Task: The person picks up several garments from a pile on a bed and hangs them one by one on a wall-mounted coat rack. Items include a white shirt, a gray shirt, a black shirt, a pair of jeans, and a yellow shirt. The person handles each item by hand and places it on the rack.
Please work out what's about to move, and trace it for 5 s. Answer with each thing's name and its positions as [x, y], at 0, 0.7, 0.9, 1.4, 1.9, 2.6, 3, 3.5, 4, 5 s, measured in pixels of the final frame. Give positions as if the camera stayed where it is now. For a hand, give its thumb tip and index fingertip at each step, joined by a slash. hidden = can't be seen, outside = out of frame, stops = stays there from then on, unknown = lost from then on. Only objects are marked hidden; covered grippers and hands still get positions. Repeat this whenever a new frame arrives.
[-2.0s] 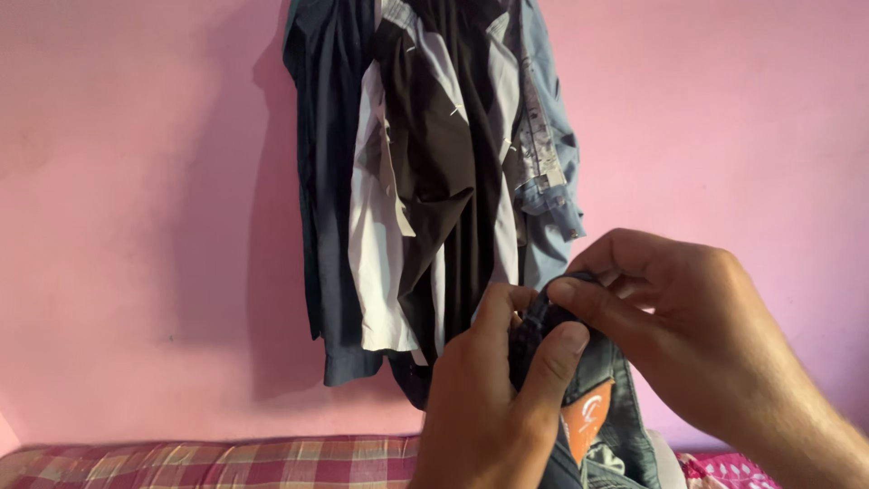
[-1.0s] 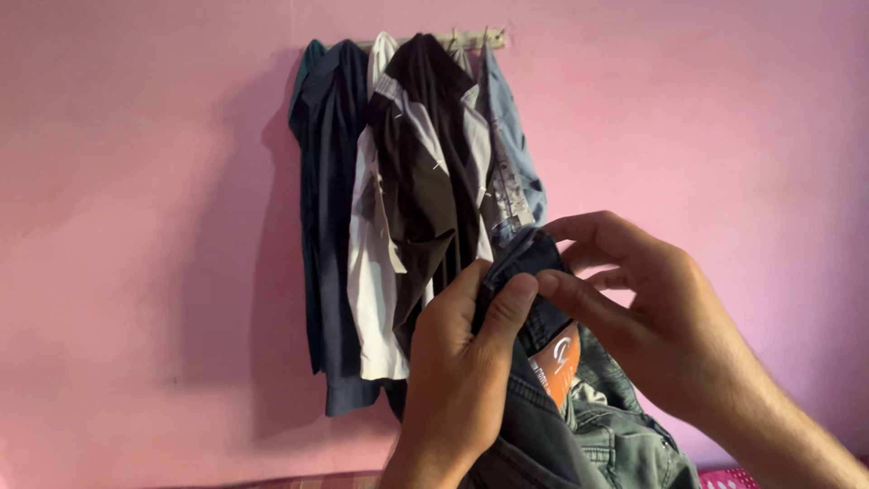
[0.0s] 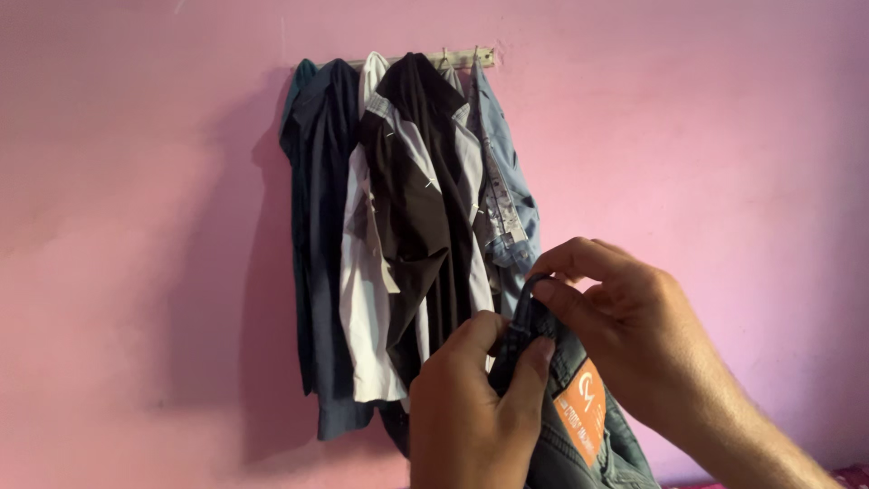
gray-green jeans with brown patch: [577, 435] [542, 283] [547, 234] [532, 174] [521, 148] [501, 139] [505, 152] [496, 167] [494, 179] [489, 176]
left hand: [546, 339]/[520, 335] [517, 223]/[513, 234] [523, 180]/[512, 186] [493, 115]/[483, 110] [491, 119]/[483, 119] [473, 101]/[468, 106] [469, 101]/[467, 107] [455, 116]/[452, 122] [454, 130]/[448, 141] [455, 124]/[448, 134]
right hand: [543, 292]/[531, 286] [535, 217]/[536, 216] [534, 172]/[535, 176] [529, 126]/[531, 124] [519, 99]/[519, 96] [487, 77]/[492, 81] [487, 81]/[490, 84] [468, 96]/[466, 98] [466, 110]/[465, 113] [470, 112]/[464, 117]

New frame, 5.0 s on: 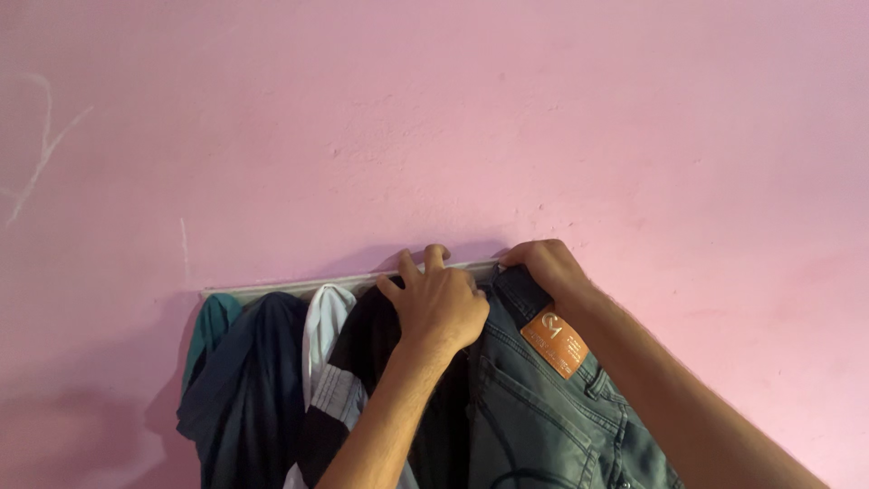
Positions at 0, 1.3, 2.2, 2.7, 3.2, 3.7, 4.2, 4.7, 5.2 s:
gray-green jeans with brown patch: [550, 414] [515, 384] outside stops
left hand: [481, 295]/[467, 307] [474, 321]/[466, 319] [481, 354]/[480, 339] [486, 369]/[474, 312] [473, 391]/[460, 321] [392, 430]/[367, 345] [395, 485]/[360, 390] outside unknown
right hand: [509, 258]/[497, 260] [504, 284]/[505, 274] [493, 346]/[499, 295] [507, 365]/[501, 309] [515, 371]/[511, 318] [541, 398]/[536, 326] [603, 440]/[586, 350] outside unknown

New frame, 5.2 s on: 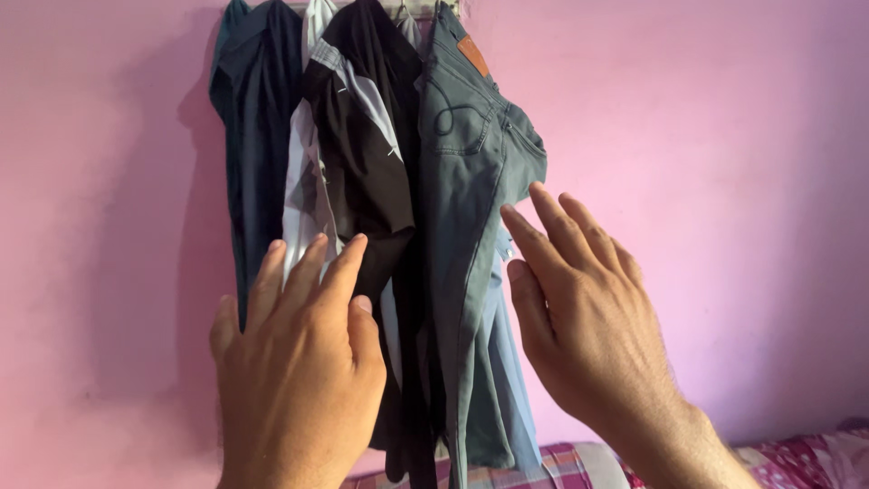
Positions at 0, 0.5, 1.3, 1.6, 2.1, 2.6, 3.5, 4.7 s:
left hand: [357, 300]/[351, 245] [347, 391]/[329, 307] [475, 438]/[435, 362] [530, 456]/[487, 388] [536, 480]/[504, 421] [522, 484]/[496, 436] outside outside
right hand: [519, 268]/[513, 214] [497, 387]/[505, 287] [612, 409]/[588, 324] [635, 423]/[604, 349] [618, 448]/[595, 381] [575, 456]/[557, 406] outside outside

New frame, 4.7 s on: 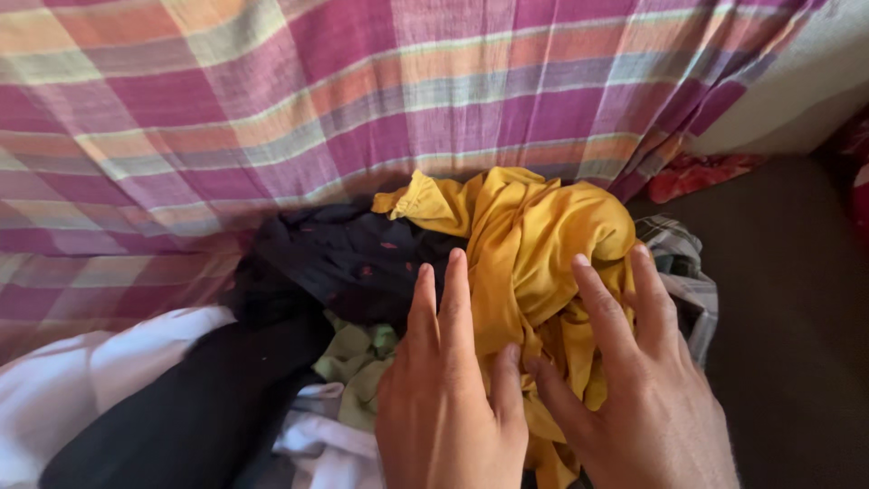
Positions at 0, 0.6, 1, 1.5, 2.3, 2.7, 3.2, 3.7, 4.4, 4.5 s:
yellow shirt: [536, 278] [532, 304] [550, 338] hidden hidden hidden hidden hidden hidden hidden
left hand: [510, 351]/[448, 250] [465, 354]/[448, 253] [429, 342]/[466, 316] unknown
right hand: [538, 362]/[582, 250] [579, 358]/[571, 302] [690, 348]/[646, 347] unknown

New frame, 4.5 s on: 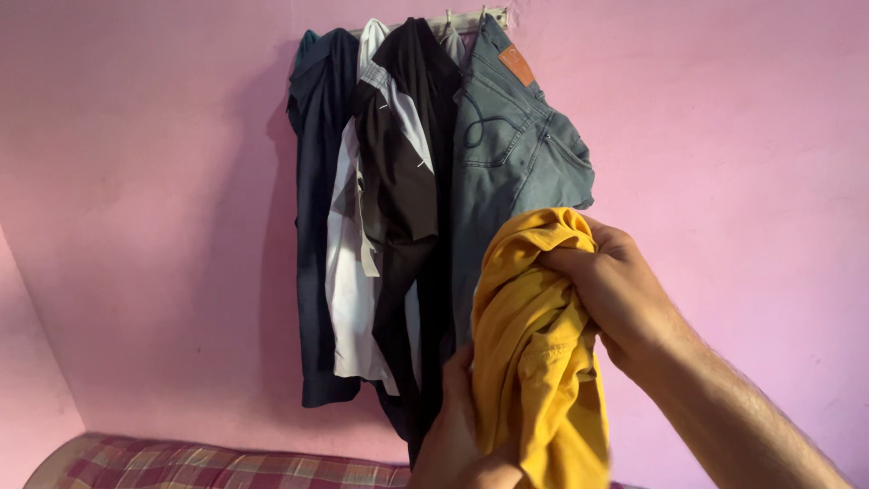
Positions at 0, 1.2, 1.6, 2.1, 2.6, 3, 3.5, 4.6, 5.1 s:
yellow shirt: [540, 353] [479, 353] [413, 363] [469, 344] [478, 380] [445, 392] [416, 381] [466, 155] [465, 109]
left hand: [538, 414]/[470, 324] [568, 382]/[545, 318] [515, 271]/[534, 252] [387, 241]/[440, 253] [436, 339]/[449, 327] [361, 332]/[323, 354] [386, 330]/[385, 302] [427, 134]/[431, 118] [428, 83]/[435, 54]
right hand: [544, 245]/[524, 241] [565, 291]/[528, 228] [465, 345]/[474, 224] [528, 300]/[522, 276] [486, 237]/[476, 249] [505, 225]/[492, 217] [455, 275]/[432, 240] [514, 125]/[489, 114] [496, 69]/[472, 45]

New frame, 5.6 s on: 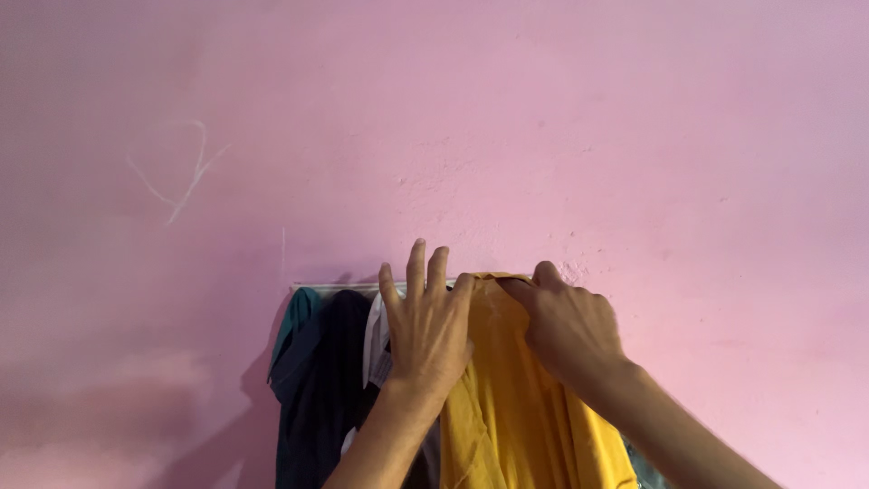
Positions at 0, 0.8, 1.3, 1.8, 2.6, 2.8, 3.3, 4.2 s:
yellow shirt: [516, 401] [514, 399] [511, 394] [512, 394] [503, 396] [503, 403] [499, 430] [499, 430]
left hand: [452, 327]/[465, 279] [468, 337]/[476, 296] [469, 323]/[473, 313] [474, 324]/[476, 320] [471, 324]/[467, 302] [477, 337]/[474, 292] [478, 370]/[482, 324] [433, 368]/[414, 305]
right hand: [544, 313]/[506, 279] [509, 306]/[500, 292] [502, 297]/[502, 291] [513, 295]/[514, 301] [518, 335]/[513, 321] [509, 342]/[501, 285] [469, 412]/[475, 349] [514, 359]/[524, 303]

